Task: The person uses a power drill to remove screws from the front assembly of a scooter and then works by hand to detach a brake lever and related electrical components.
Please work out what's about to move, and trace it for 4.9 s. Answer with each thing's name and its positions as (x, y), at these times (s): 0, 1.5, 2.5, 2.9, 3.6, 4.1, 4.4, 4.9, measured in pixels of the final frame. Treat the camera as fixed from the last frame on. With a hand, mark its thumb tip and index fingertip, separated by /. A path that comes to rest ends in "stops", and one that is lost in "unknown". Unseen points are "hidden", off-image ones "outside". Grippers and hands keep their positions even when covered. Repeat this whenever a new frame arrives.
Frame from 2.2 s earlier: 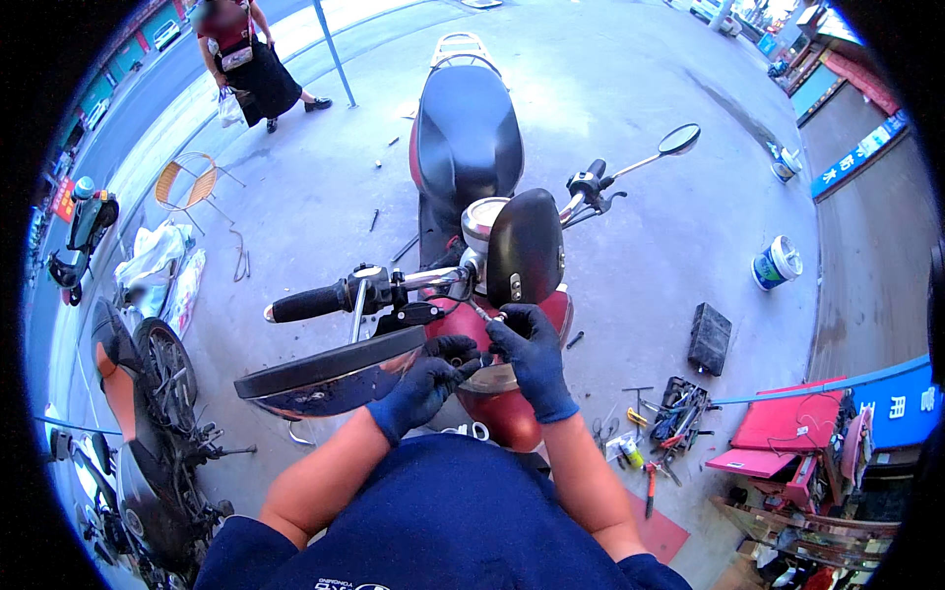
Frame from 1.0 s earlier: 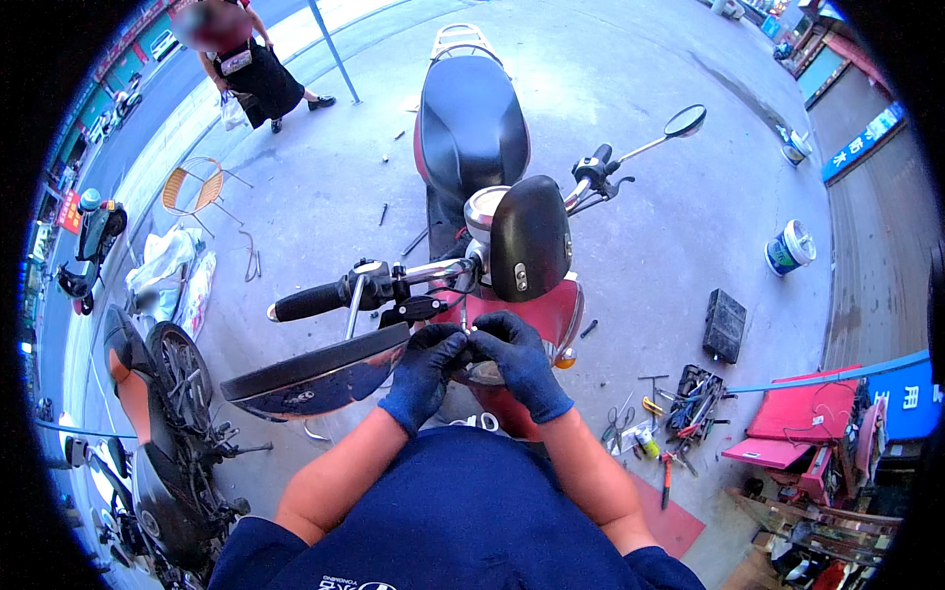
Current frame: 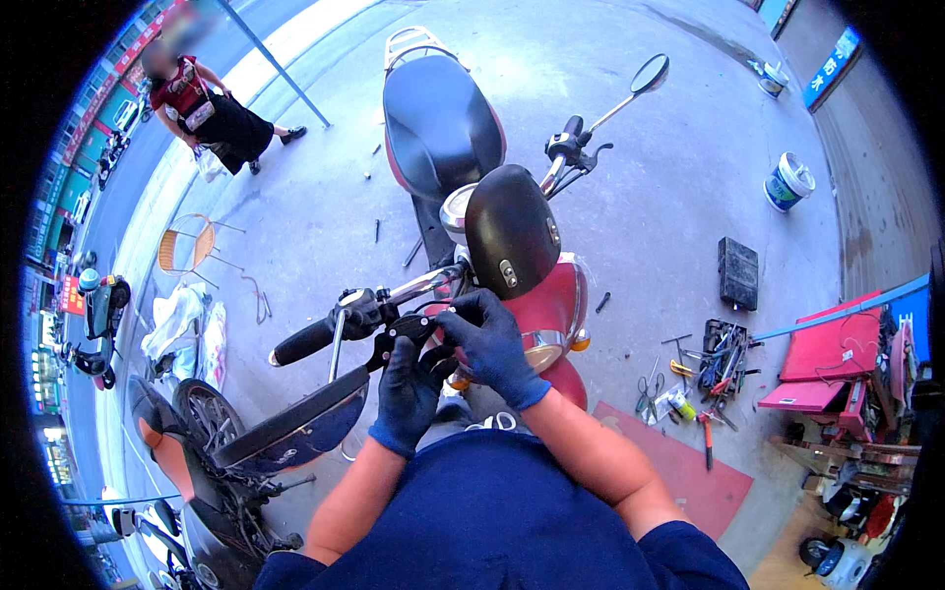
left hand: (396, 339)/(423, 322) (389, 329)/(418, 316) (394, 330)/(416, 319) (393, 331)/(413, 317) (431, 330)/(445, 318) (390, 327)/(419, 314) (393, 331)/(423, 320) (416, 368)/(436, 342)
right hand: (444, 321)/(455, 317) (457, 311)/(460, 313) (453, 313)/(455, 312) (453, 309)/(456, 312) (445, 303)/(446, 314) (441, 295)/(446, 305) (440, 310)/(446, 316) (458, 303)/(448, 312)

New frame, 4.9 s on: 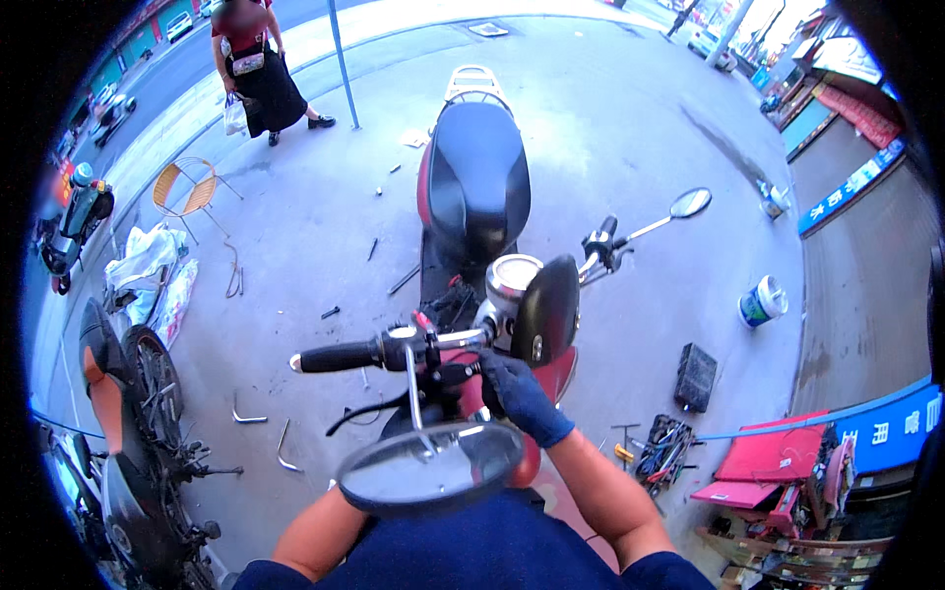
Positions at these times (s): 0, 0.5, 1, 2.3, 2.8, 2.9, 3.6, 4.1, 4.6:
red and black cordless impact driver: (442, 305) (442, 305) (442, 305) (435, 279) (344, 167) (347, 157) (425, 224) (436, 229) (420, 225)
black brake lever with master cylinder: (450, 375) (484, 401) (436, 383) (458, 457) (452, 406) (452, 401) (460, 420) stops
brake hose end with silver banjo bolt: (477, 369) hidden hidden hidden (482, 317) stops
scooter handlebar with speedometer and mirrors: (512, 277) (525, 283) (517, 276) (536, 315) (531, 290) stops
left hand: (430, 409)/(448, 388) (397, 416)/(437, 391) (387, 412)/(406, 411) (424, 309)/(422, 310) (346, 200)/(338, 193) (352, 189)/(350, 180) (396, 257)/(422, 258) (403, 261)/(432, 265) (388, 267)/(418, 267)
right hand: (486, 361)/(470, 364) (509, 386)/(501, 386) (461, 364)/(446, 355) (429, 430)/(467, 456) (480, 403)/(477, 404) (475, 400)/(477, 398) (485, 416)/(481, 407) (477, 413)/(484, 411) (470, 410)/(479, 415)

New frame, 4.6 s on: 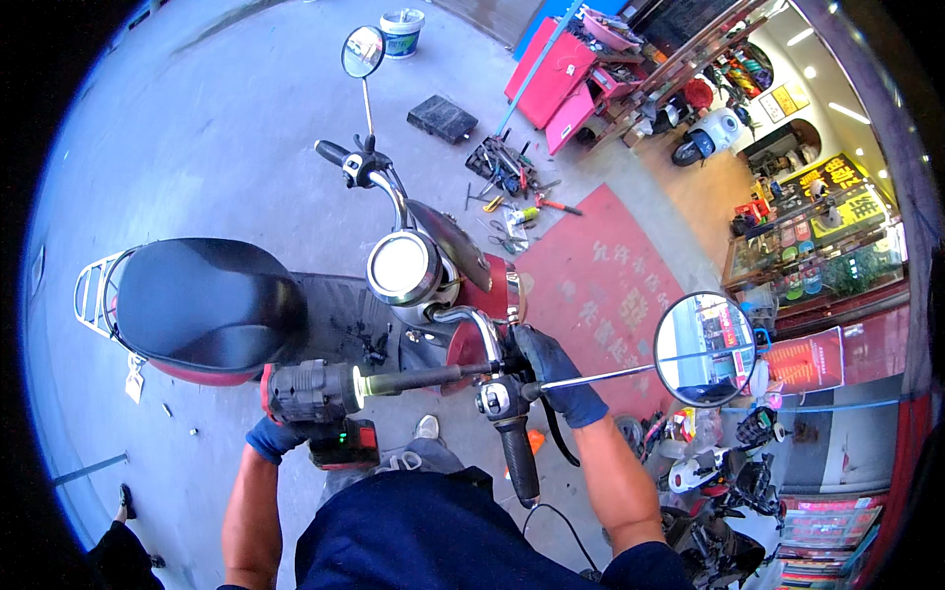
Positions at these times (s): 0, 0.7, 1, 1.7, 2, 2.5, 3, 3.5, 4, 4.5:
red and black cordless impact driver: (313, 394) (311, 395) (297, 397) (281, 367) (281, 380) (272, 405) (260, 417) (257, 426) (259, 421) (261, 414)
black brake lever with master cylinder: (515, 354) (520, 345) (503, 366) (488, 377) (490, 374) (483, 387) (481, 391) stops
left hand: (336, 431)/(337, 395) (335, 428)/(332, 388) (322, 422)/(319, 389) (297, 422)/(304, 396) (298, 422)/(303, 388) (298, 441)/(298, 391) (291, 445)/(285, 400) (286, 444)/(282, 409) (287, 443)/(283, 402) (290, 449)/(288, 400)
right hand: (517, 346)/(508, 338) (531, 315)/(500, 326) (510, 347)/(496, 353) (493, 371)/(491, 366) (504, 353)/(483, 375) (487, 375)/(470, 375) (484, 383)/(483, 387) (481, 387)/(474, 387) (486, 388)/(477, 398) (461, 429)/(483, 382)

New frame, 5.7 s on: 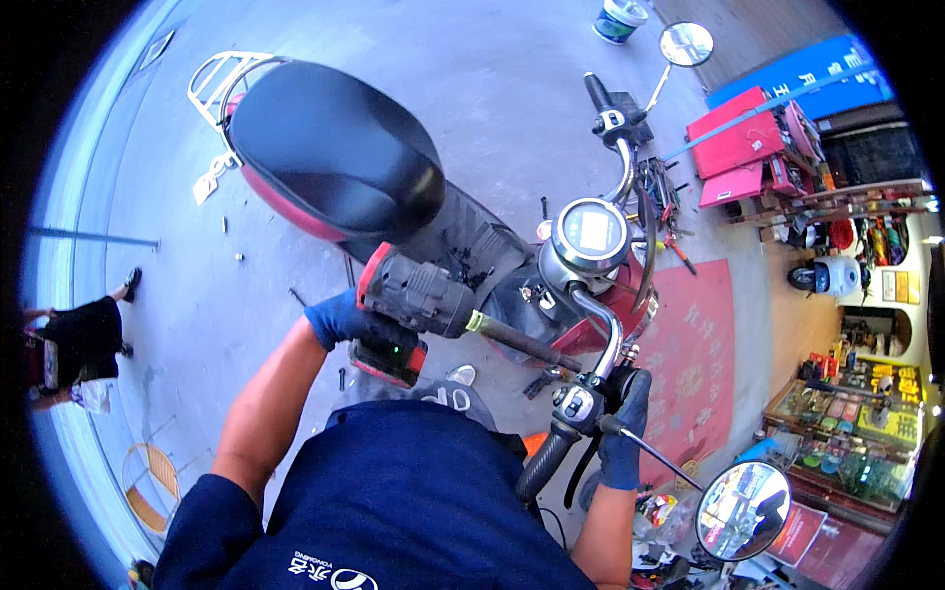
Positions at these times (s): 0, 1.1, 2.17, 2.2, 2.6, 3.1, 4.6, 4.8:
red and black cordless impact driver: (418, 295) (437, 282) (445, 276) (446, 275) (446, 268) (411, 252) (435, 272) (439, 274)
left hand: (402, 341)/(422, 305) (426, 332)/(443, 311) (430, 330)/(450, 307) (431, 329)/(450, 307) (423, 314)/(433, 307) (398, 302)/(415, 282) (418, 325)/(438, 302) (418, 330)/(440, 309)
right hand: (627, 386)/(613, 370) (638, 374)/(621, 373) (642, 374)/(618, 377) (642, 374)/(619, 377) (643, 378)/(607, 370) (636, 374)/(608, 366) stops

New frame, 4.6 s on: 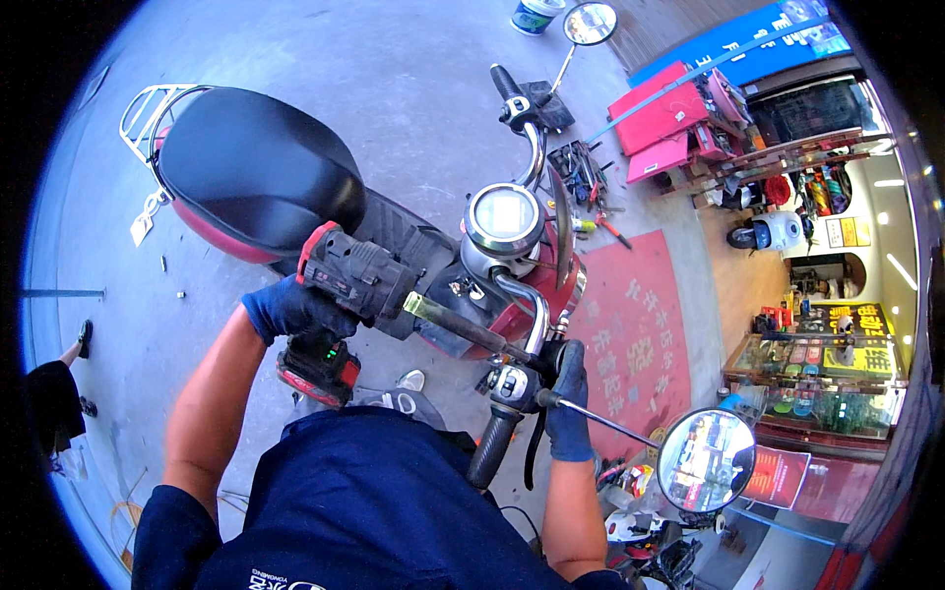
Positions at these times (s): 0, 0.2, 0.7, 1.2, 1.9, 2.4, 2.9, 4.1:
red and black cordless impact driver: (356, 277) (360, 278) (254, 284) (343, 370) (501, 438) (528, 421) (528, 421) hidden
small silver wrench: hidden hidden hidden hidden (369, 389) (369, 389) (362, 391) (539, 330)
left hand: (346, 331)/(363, 306) (348, 336)/(366, 312) (267, 311)/(280, 285) (330, 385)/(335, 367) (383, 366)/(364, 346) (460, 347)/(434, 324) unknown
right hand: (575, 345)/(540, 348) (573, 343)/(550, 349) (578, 418)/(556, 407) (443, 446)/(464, 431) (505, 427)/(513, 431) (484, 431)/(481, 430) (361, 401)/(360, 400) (567, 323)/(558, 330)

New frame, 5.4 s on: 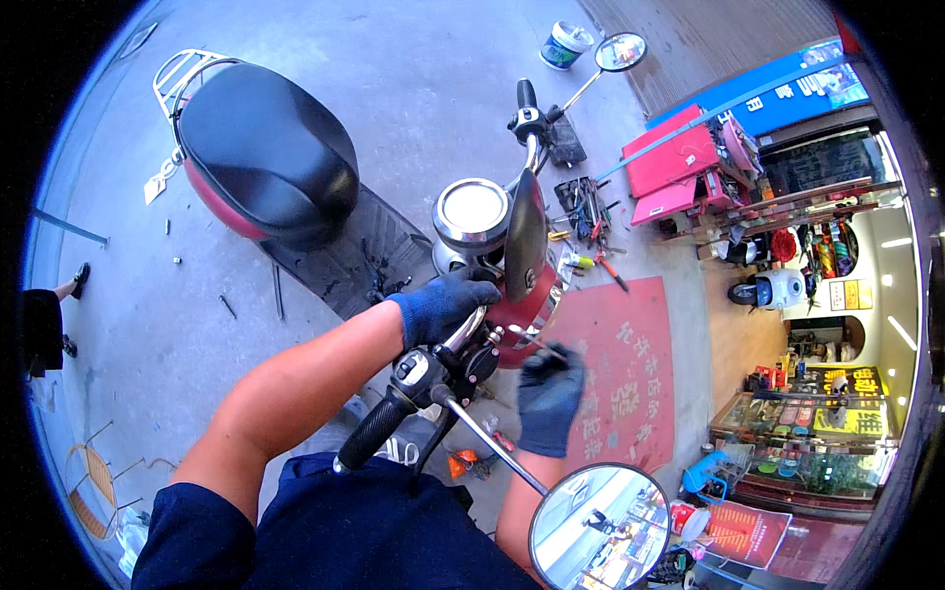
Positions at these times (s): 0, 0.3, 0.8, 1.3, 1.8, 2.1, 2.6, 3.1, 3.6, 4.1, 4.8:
small silver wrench: (540, 345) (509, 350) (518, 352) (555, 359) (540, 345) (528, 348) (528, 349) (529, 350) (530, 350) (602, 401) (545, 372)
left hand: (497, 295)/(503, 299) (498, 297)/(503, 295) (498, 298)/(504, 294) (502, 294)/(504, 296) (501, 295)/(503, 294) (501, 293)/(505, 295) (507, 297)/(512, 296) (504, 294)/(510, 296) (508, 292)/(513, 293) (421, 298)/(421, 288) (450, 290)/(452, 303)
right hand: (575, 350)/(560, 342) (521, 346)/(509, 337) (538, 355)/(527, 349) (578, 352)/(563, 345) (564, 341)/(548, 337) (544, 350)/(534, 342) (509, 356)/(493, 345) (521, 338)/(507, 329) (548, 346)/(529, 338) (624, 396)/(606, 392) (567, 374)/(557, 368)

